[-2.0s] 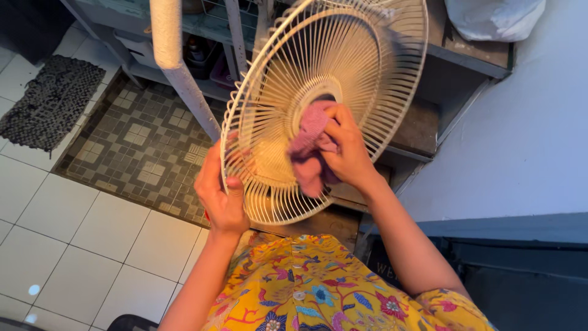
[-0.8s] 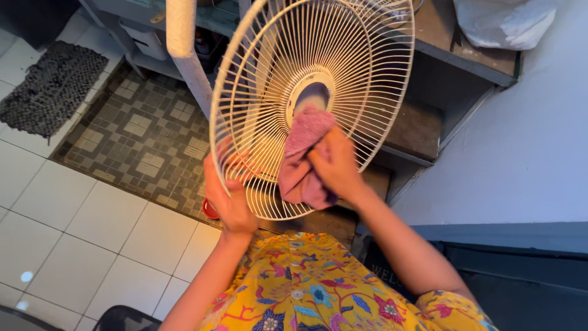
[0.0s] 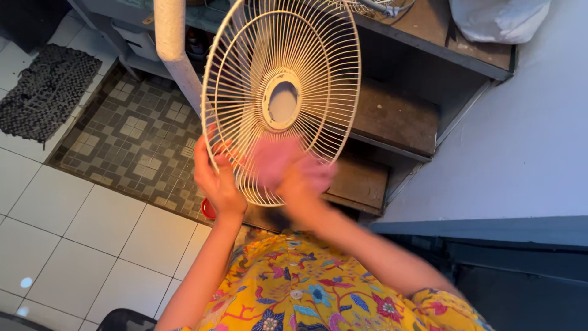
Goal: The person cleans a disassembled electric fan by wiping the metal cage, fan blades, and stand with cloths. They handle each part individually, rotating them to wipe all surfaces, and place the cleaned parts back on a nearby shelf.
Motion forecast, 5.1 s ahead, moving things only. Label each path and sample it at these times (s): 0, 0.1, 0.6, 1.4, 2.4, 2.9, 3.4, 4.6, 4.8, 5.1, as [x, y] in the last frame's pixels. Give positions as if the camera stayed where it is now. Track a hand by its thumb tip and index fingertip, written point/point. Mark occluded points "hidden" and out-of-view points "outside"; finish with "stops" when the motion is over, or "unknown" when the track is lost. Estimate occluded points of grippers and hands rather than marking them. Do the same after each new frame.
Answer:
white wire fan cage: [282, 99] [283, 100] [311, 121] [298, 95] [278, 119] [297, 111] [274, 68] [273, 139] [262, 133] [283, 122]
pink cloth: [289, 164] [271, 174] [405, 80] [374, 53] [344, 58] [236, 127] [249, 185] [429, 171] [411, 143] [269, 167]
left hand: [218, 151]/[212, 126] [219, 143]/[214, 121] [210, 109]/[200, 84] [238, 126]/[253, 141] [208, 135]/[227, 156] [212, 122]/[235, 138] [188, 121]/[212, 141] [120, 179]/[143, 187] [118, 193]/[147, 212] [175, 185]/[196, 195]
right hand: [282, 169]/[285, 147] [266, 208]/[265, 186] [411, 139]/[403, 99] [341, 75]/[346, 61] [325, 60]/[323, 39] [330, 71]/[332, 48] [290, 151]/[290, 125] [423, 103]/[430, 101] [393, 80]/[401, 70] [238, 159]/[219, 149]

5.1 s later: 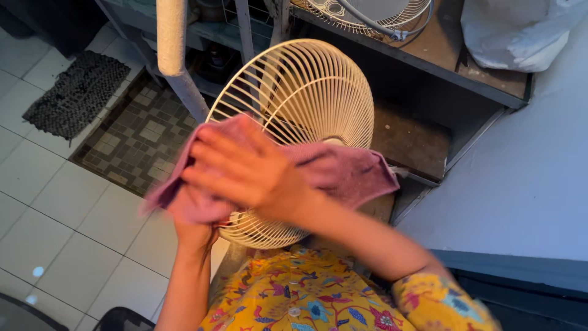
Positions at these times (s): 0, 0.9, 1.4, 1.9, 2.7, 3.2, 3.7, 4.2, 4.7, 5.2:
white wire fan cage: [294, 133] [320, 174] [325, 161] [309, 149] [326, 145] [336, 123] [333, 116] [332, 117] [340, 104] [340, 104]
pink cloth: [276, 175] [371, 174] [308, 162] [320, 185] [360, 145] [397, 123] [416, 137] [430, 105] stops
gray plastic fan rim ring: [381, 15] [381, 15] [381, 15] [381, 15] [381, 15] [381, 15] [381, 15] [381, 15] outside outside
left hand: [186, 184]/[204, 196] [238, 186]/[250, 167] [260, 183]/[251, 144] [256, 181]/[239, 150] [273, 161]/[262, 136] [290, 132]/[279, 116] [290, 130]/[276, 113] [286, 129]/[271, 121] [300, 80]/[291, 63] [320, 59]/[304, 44]
right hand: [248, 164]/[231, 152] [423, 148]/[417, 146] [282, 160]/[270, 140] [314, 179]/[306, 157] [376, 155]/[381, 138] [423, 145]/[424, 136] [435, 146]/[444, 140] [438, 48]/[443, 47] [428, 25]/[425, 29] [453, 72]/[457, 64]

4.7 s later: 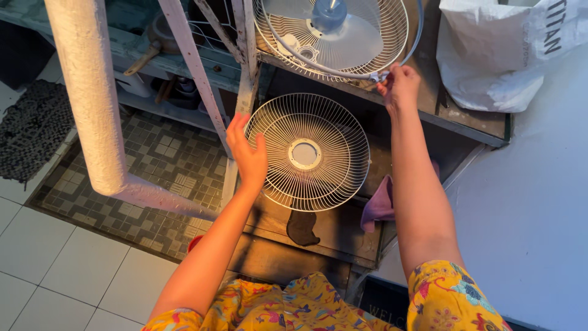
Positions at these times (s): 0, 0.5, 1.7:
gray plastic fan rim ring: [338, 20] [361, 68] [305, 157]
left hand: [260, 135]/[248, 117] [277, 120]/[260, 99] [253, 181]/[237, 168]
right hand: [393, 64]/[391, 67] [419, 127]/[423, 116] [359, 183]/[373, 172]

